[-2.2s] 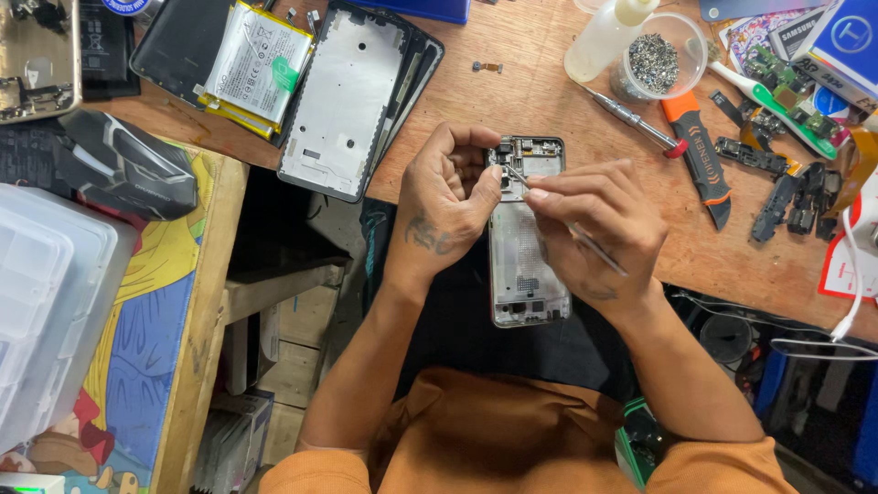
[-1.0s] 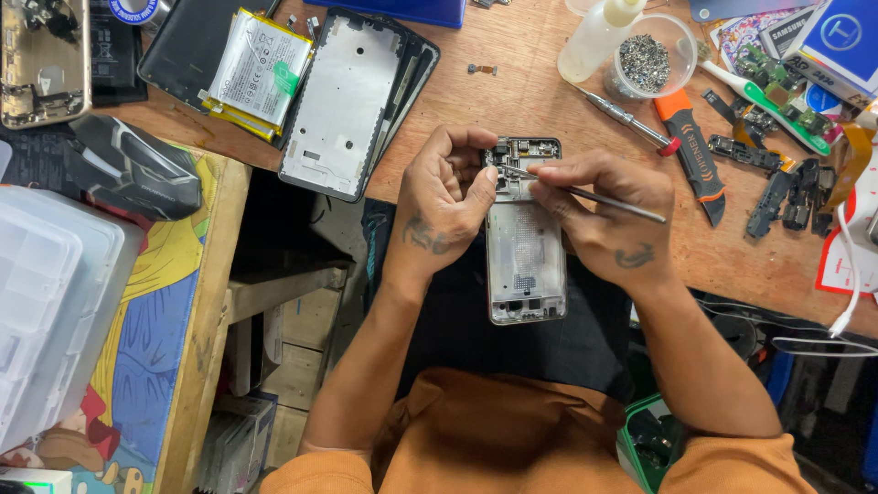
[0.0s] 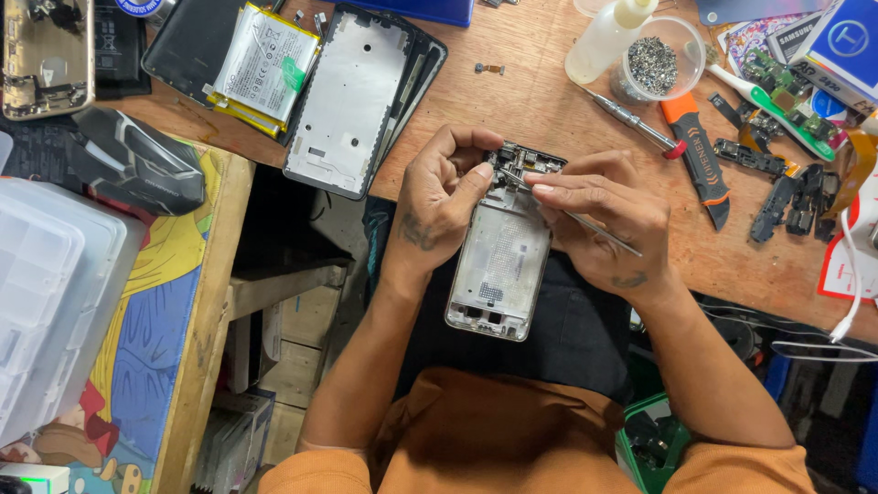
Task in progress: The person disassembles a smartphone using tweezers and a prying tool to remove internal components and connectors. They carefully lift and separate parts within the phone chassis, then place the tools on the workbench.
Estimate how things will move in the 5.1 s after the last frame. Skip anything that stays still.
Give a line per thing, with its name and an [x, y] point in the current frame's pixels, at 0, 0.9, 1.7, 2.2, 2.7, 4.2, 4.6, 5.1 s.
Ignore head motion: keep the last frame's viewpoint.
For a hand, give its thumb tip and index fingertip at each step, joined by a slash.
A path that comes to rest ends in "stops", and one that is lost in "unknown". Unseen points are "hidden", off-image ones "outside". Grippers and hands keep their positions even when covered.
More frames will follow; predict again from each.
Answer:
opened smartphone chassis: [505, 242] [513, 236] [501, 237] [511, 227] [504, 231] [509, 229] stops
metal tweezers: [573, 215] [586, 202] [568, 214] [588, 156] [563, 165] [578, 152] [630, 170] [590, 211]
left hand: [487, 168]/[498, 141] [492, 169]/[500, 128] [486, 162]/[501, 125] [492, 159]/[495, 145] [495, 166]/[496, 160] [487, 162]/[494, 143] [488, 161]/[496, 118] [488, 164]/[498, 123]
right hand: [537, 209]/[538, 193] [549, 200]/[547, 181] [544, 212]/[534, 198] [557, 164]/[559, 135] [519, 163]/[528, 137] [545, 134]/[549, 121] [583, 158]/[586, 131] [543, 194]/[549, 181]

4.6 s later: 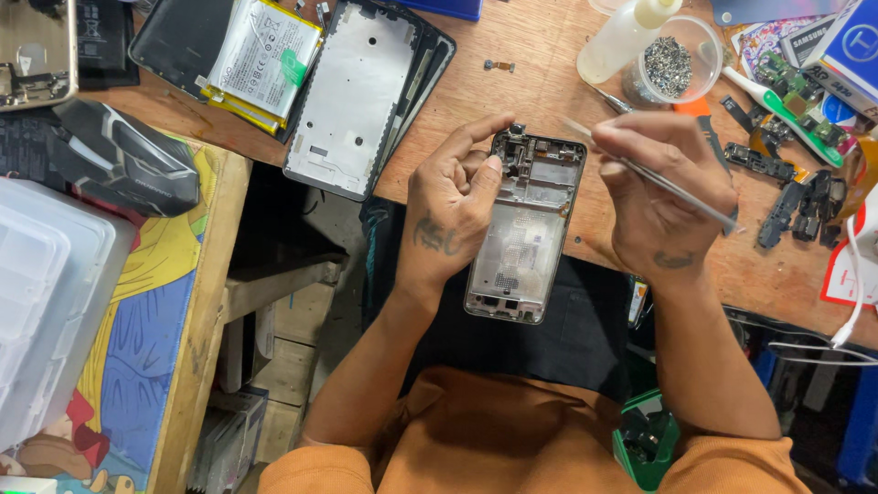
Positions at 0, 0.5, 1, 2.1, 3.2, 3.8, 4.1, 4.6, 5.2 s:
metal tweezers: [652, 176] [607, 217] [583, 227] [615, 208] [612, 187] [603, 200] [588, 212] [575, 220] [563, 231]
right hand: [602, 161]/[606, 133] [557, 197]/[565, 184] [545, 210]/[552, 194] [559, 197]/[569, 175] [565, 177]/[574, 156] [551, 188]/[564, 162] [538, 195]/[549, 171] [533, 195]/[540, 177] [533, 211]/[530, 185]

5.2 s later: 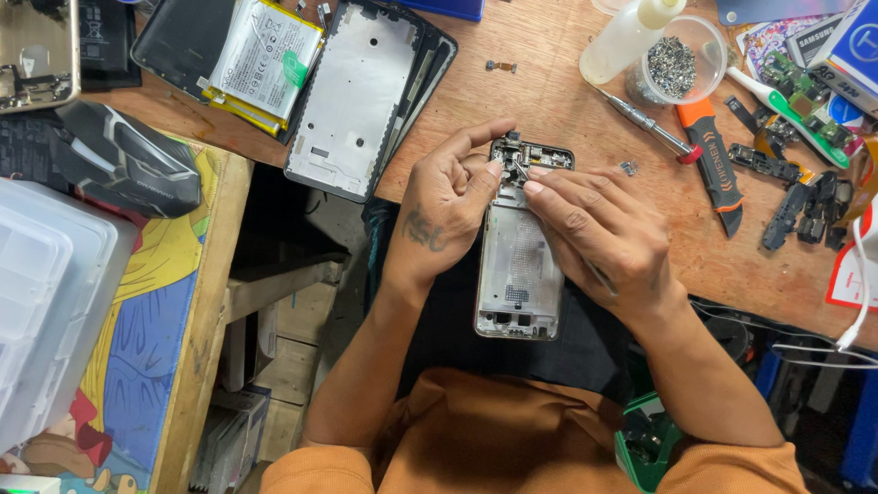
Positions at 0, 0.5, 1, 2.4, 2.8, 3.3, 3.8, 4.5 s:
metal tweezers: [565, 231] [569, 233] [605, 210] [629, 171] [620, 167] [639, 166] [632, 175] [594, 152]
left hand: [500, 165]/[511, 125] [502, 166]/[513, 124] [499, 174]/[509, 137] [504, 167]/[527, 139] [500, 166]/[522, 144] [497, 163]/[519, 149] [496, 159]/[515, 131] [487, 154]/[505, 136]
right hand: [536, 211]/[532, 185] [537, 214]/[532, 185] [551, 200]/[557, 172] [566, 166]/[563, 159] [562, 166]/[559, 159] [586, 162]/[582, 154] [595, 172]/[603, 160] [579, 155]/[580, 125]

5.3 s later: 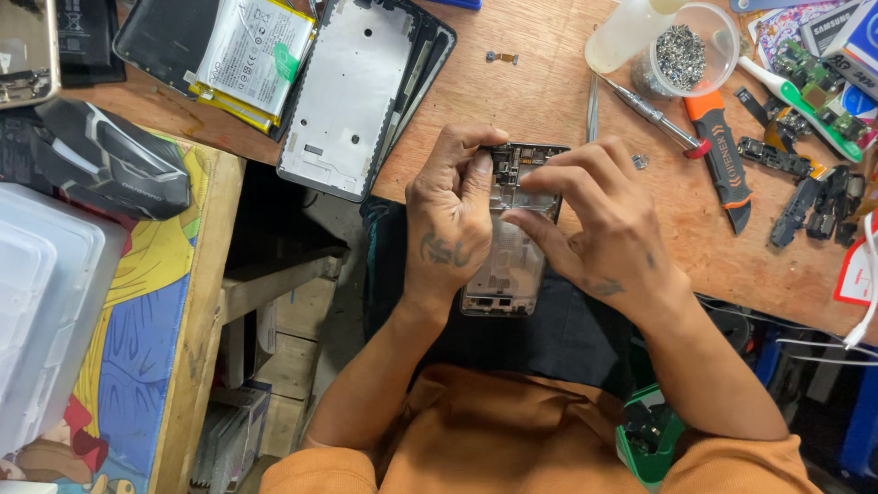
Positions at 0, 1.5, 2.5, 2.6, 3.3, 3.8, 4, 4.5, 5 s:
metal tweezers: [591, 141] [591, 141] [591, 141] [591, 141] [591, 141] [588, 162] [562, 185] [515, 210] [535, 222]
left hand: [485, 150]/[501, 136] [482, 163]/[498, 142] [503, 175]/[501, 122] [502, 173]/[503, 119] [498, 170]/[501, 120] [498, 169]/[496, 119] [497, 168]/[495, 118] [497, 175]/[497, 123] [498, 175]/[503, 125]
right hand: [513, 217]/[533, 181] [519, 188]/[566, 134] [524, 176]/[534, 157] [531, 180]/[544, 158] [638, 142]/[642, 125] [589, 149]/[604, 147] [580, 179]/[592, 164] [561, 212]/[531, 169] [558, 211]/[526, 174]

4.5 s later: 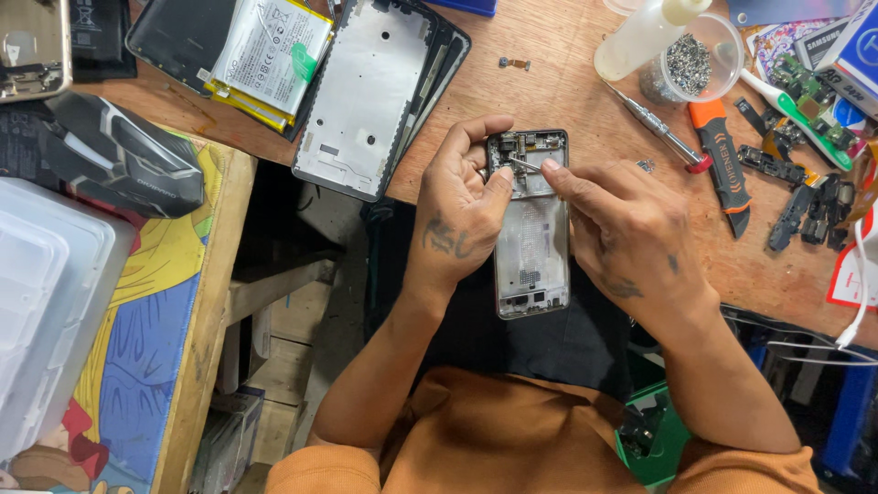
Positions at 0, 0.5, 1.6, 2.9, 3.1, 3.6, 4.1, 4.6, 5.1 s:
metal tweezers: [569, 184] [575, 194] [591, 203] [589, 201] [594, 192] [595, 175] [598, 178] [586, 192] [645, 167]
left hand: [508, 172]/[508, 122] [509, 173]/[513, 124] [515, 172]/[519, 123] stops
right hand: [573, 208]/[545, 165] [569, 206]/[539, 170] [576, 209]/[547, 173] [567, 212]/[549, 173] [575, 202]/[552, 174] [576, 205]/[552, 169] [579, 200]/[559, 168] [571, 203]/[549, 170] [633, 174]/[635, 154]

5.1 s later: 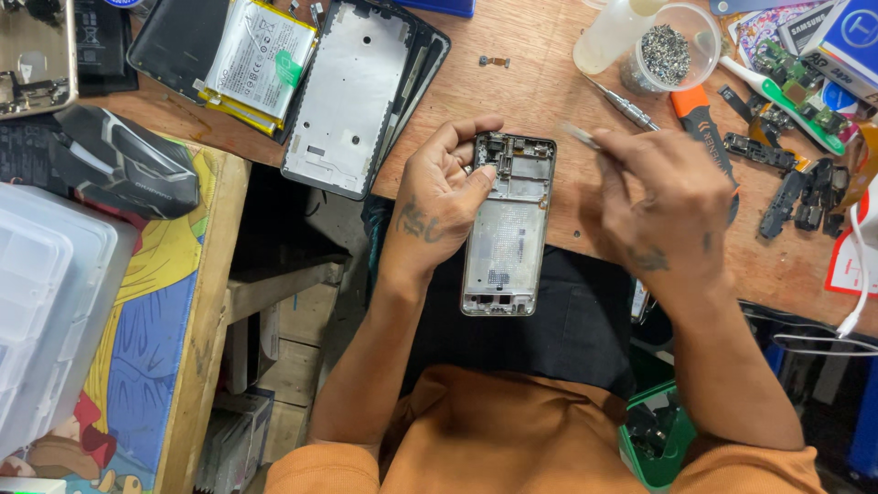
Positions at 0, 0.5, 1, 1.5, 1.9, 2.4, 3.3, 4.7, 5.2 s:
opened smartphone chassis: [508, 224] [508, 224] [511, 223] [527, 221] [517, 218] [518, 223] [515, 221] [510, 217] [508, 217]
metal tweezers: [617, 154] [635, 141] [635, 141] [655, 155] [666, 149] [589, 174] [568, 174] [543, 196] [545, 196]
left hand: [492, 168]/[502, 119] [489, 171]/[496, 117] [495, 168]/[501, 115] [510, 170]/[521, 120] [498, 164]/[505, 113] [501, 169]/[503, 115] [496, 167]/[496, 114] [491, 162]/[492, 115] [475, 157]/[492, 115]
right hand: [608, 162]/[606, 141] [647, 131]/[648, 119] [657, 129]/[665, 123] [663, 168]/[673, 153] [684, 175]/[706, 140] [584, 186]/[589, 161] [568, 187]/[564, 166] [538, 204]/[539, 187] [535, 203]/[540, 186]

